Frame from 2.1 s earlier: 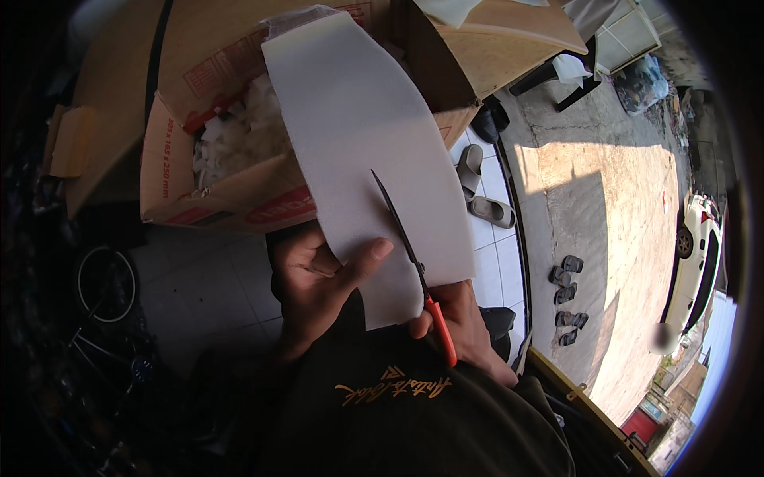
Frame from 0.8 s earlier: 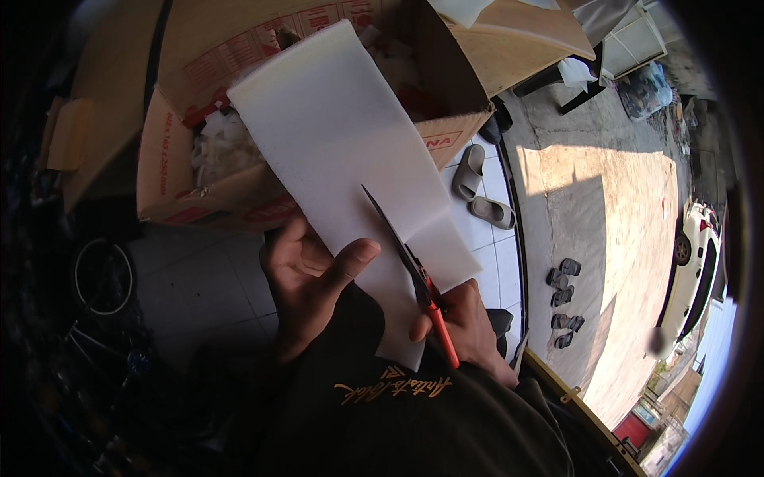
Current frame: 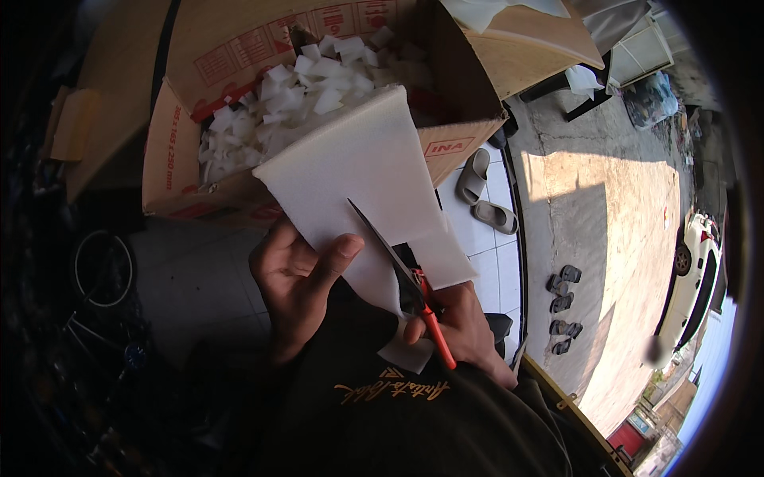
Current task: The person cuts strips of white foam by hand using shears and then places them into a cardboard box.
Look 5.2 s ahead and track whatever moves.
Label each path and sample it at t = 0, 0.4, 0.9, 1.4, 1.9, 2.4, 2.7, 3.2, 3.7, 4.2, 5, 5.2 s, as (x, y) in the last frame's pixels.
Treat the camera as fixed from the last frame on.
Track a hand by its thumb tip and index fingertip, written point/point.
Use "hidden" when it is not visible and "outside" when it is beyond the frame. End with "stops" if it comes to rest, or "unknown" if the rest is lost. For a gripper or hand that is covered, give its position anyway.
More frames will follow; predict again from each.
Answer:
long white foam strip: (358, 256) (368, 283) (361, 301) (360, 284) (355, 302) (356, 304) (371, 303) (367, 310) (362, 318) (360, 321) (353, 318) (354, 320)
white foam strip: (403, 197) (412, 207) (409, 217) (384, 213) (410, 214) (416, 225) (413, 215) (420, 225) (415, 218) (407, 194) (403, 200) (403, 201)
left hand: (359, 242)/(349, 211) (364, 238)/(353, 208) (356, 244)/(346, 216) (328, 228)/(307, 194) (360, 251)/(351, 214) (341, 221)/(326, 208) (351, 228)/(336, 216) (360, 238)/(336, 225) (370, 247)/(353, 231) (379, 254)/(362, 229) (363, 231)/(358, 213) (364, 231)/(359, 213)
right hand: (394, 339)/(421, 288) (392, 341)/(420, 309) (385, 342)/(404, 299) (386, 352)/(408, 294) (380, 334)/(415, 294) (389, 346)/(410, 282) (388, 333)/(411, 290) (407, 354)/(404, 299) (405, 351)/(406, 303) (396, 340)/(406, 303) (405, 347)/(405, 297) (395, 335)/(406, 301)

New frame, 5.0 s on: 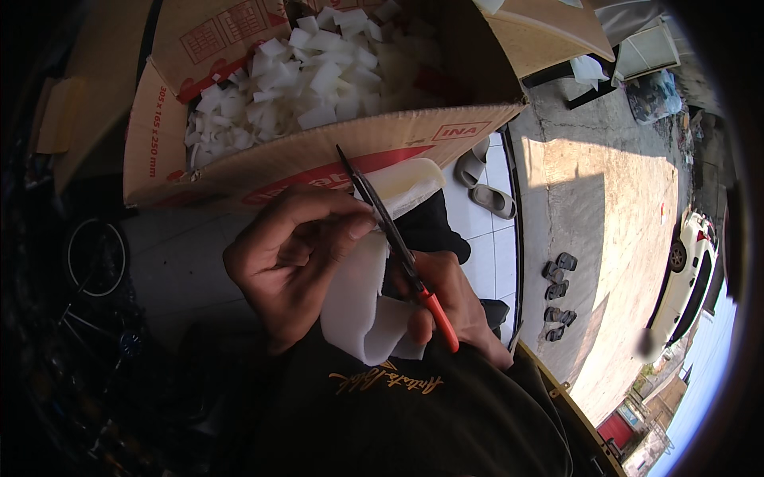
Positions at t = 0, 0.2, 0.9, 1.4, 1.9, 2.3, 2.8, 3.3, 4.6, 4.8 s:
red-handled shears: (408, 265) (410, 265) (410, 262) (407, 268) (483, 257) (544, 264) (569, 233) (549, 232) (585, 200) (575, 194)
long white foam strip: (352, 320) (353, 322) (354, 323) (353, 318) (397, 289) (431, 260) outside (288, 29) stops
white foam strip: (406, 187) (406, 187) (401, 184) (377, 193) (377, 193) (377, 193) (377, 193) (377, 193) (416, 210) (405, 206)
left hand: (362, 222)/(357, 202) (363, 222)/(358, 203) (366, 230)/(365, 218) (346, 225)/(341, 209) (392, 266)/(397, 228) (426, 308)/(422, 263) (173, 38)/(184, 47) (289, 87)/(249, 38) (435, 252)/(418, 173) (448, 235)/(440, 154)
right hand: (406, 346)/(404, 288) (396, 332)/(406, 292) (446, 352)/(419, 300) (420, 355)/(407, 300) (422, 311)/(424, 273) (466, 270)/(474, 218) (517, 228)/(503, 227) (496, 234)/(494, 235) (460, 222)/(464, 197) (448, 219)/(450, 193)

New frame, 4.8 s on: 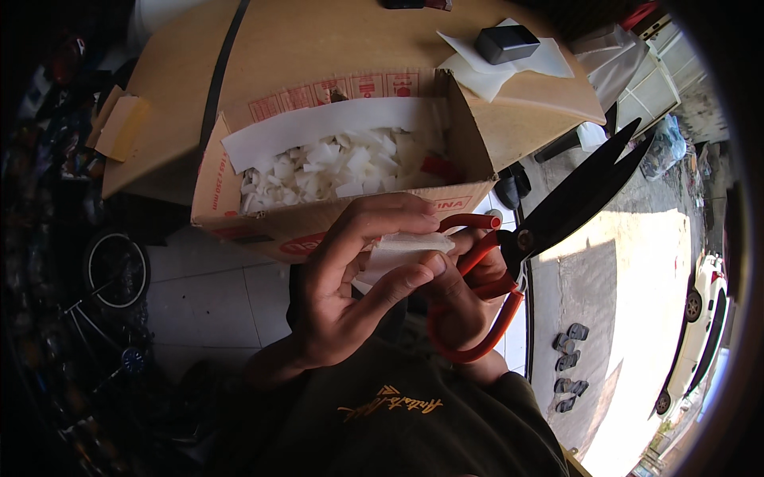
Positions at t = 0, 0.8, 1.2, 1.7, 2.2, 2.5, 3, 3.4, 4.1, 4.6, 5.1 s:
red-handled shears: (523, 242) (452, 276) (460, 255) (476, 220) (469, 210) (460, 213) (467, 210) (481, 226) (472, 228) (470, 224) (475, 208)
white foam strip: (400, 256) (302, 239) (313, 219) (330, 235) (327, 233) (334, 237) (331, 240) (321, 241) (324, 246) (329, 249) (328, 251)
left hand: (423, 271)/(418, 218) (352, 175)/(351, 175) (358, 144)/(361, 149) (368, 155)/(373, 162) (371, 151)/(374, 164) (380, 159)/(380, 167) (373, 146)/(375, 164) (354, 147)/(359, 157) (363, 154)/(336, 112) (373, 167)/(344, 115) (372, 167)/(341, 115)
right hand: (426, 264)/(430, 247) (442, 342)/(467, 301) (437, 324)/(485, 291) (461, 291)/(530, 259) (466, 291)/(523, 251) (472, 312)/(499, 245) (459, 271)/(510, 258) (490, 317)/(508, 250) (486, 306)/(505, 262) (469, 287)/(520, 257) (465, 251)/(517, 262)

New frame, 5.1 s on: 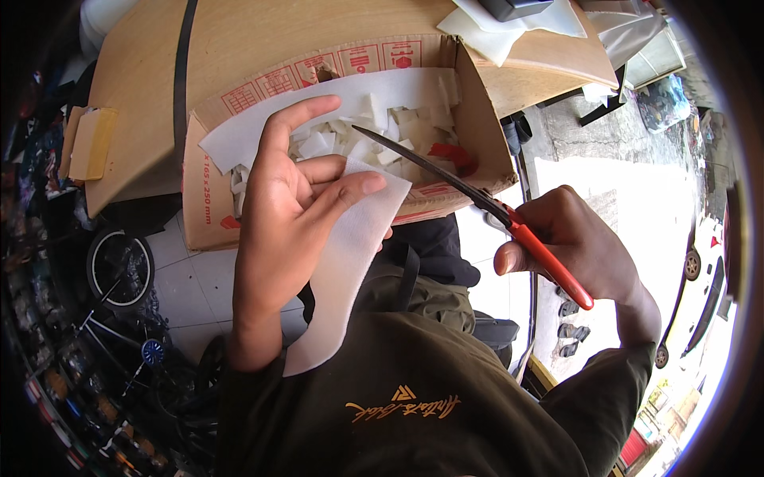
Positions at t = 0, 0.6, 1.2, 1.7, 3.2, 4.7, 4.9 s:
red-handled shears: (495, 210) (510, 178) (513, 239) (481, 219) (503, 198) (498, 210) (498, 205)
white foam strip: (341, 265) (425, 272) (318, 254) (329, 264) (322, 266) (331, 269) (329, 268)
left hand: (384, 179)/(338, 107) (449, 279)/(431, 219) (345, 182)/(355, 181) (365, 180)/(374, 199) (365, 185)/(373, 194) (347, 222)/(351, 229) (345, 215)/(348, 227)
right hand: (487, 269)/(533, 262) (476, 254)/(484, 243) (511, 346)/(548, 280) (477, 297)/(538, 254) (515, 305)/(557, 257) (498, 278)/(545, 246) (501, 283)/(548, 247)

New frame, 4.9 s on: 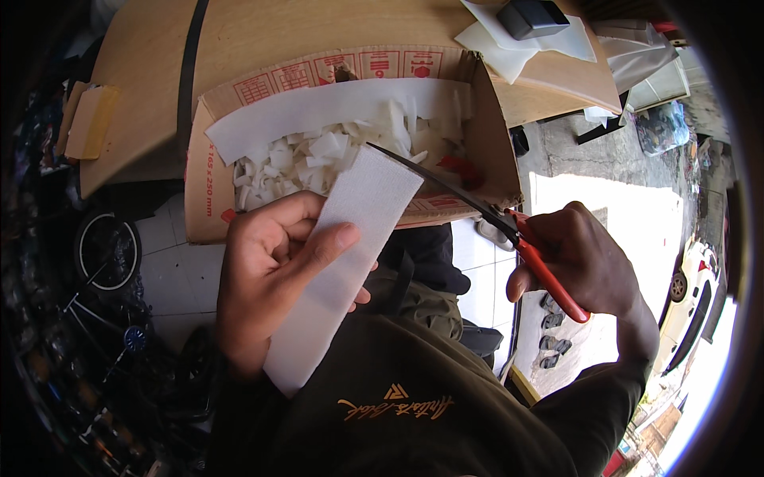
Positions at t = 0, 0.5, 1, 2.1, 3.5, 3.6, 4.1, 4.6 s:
red-handled shears: (501, 222) (498, 238) (494, 229) (492, 231) (493, 223) (500, 219) (510, 248) (489, 235)
left hand: (358, 223)/(356, 233) (366, 219)/(366, 234) (361, 212)/(364, 225) (364, 208)/(368, 219) (369, 216)/(369, 224) (368, 214)/(368, 223) (368, 205)/(371, 216) (368, 202)/(371, 208)
right hand: (500, 298)/(545, 265) (497, 319)/(543, 275) (495, 296)/(544, 266) (491, 303)/(545, 267) (497, 293)/(543, 256) (498, 284)/(544, 257) (509, 339)/(545, 274) (494, 311)/(541, 265)

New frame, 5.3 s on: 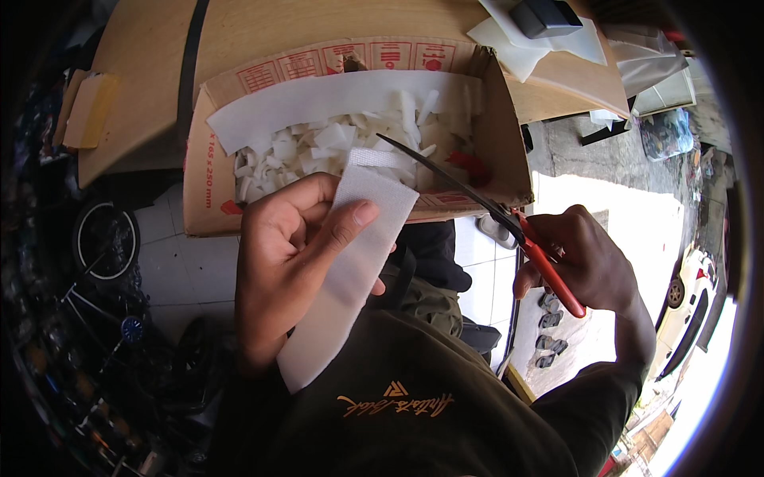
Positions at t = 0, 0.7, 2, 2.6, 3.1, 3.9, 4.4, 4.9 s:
red-handled shears: (507, 219) (505, 242) (505, 237) (498, 235) (511, 218) (483, 199) (518, 240) (513, 240)
white foam strip: (346, 277) (348, 278) (351, 274) (351, 275) (347, 277) (393, 318) (343, 280) (348, 283)
left hand: (378, 197)/(381, 204) (381, 202)/(382, 207) (374, 197)/(378, 192) (378, 198)/(380, 197) (373, 196)/(375, 195) (432, 265)/(421, 231) (365, 219)/(364, 225) (369, 222)/(369, 222)
right hand: (505, 288)/(542, 261) (515, 343)/(540, 267) (521, 342)/(524, 246) (495, 311)/(555, 264) (510, 314)/(550, 262) (475, 269)/(478, 255) (509, 337)/(520, 267) (506, 321)/(551, 267)

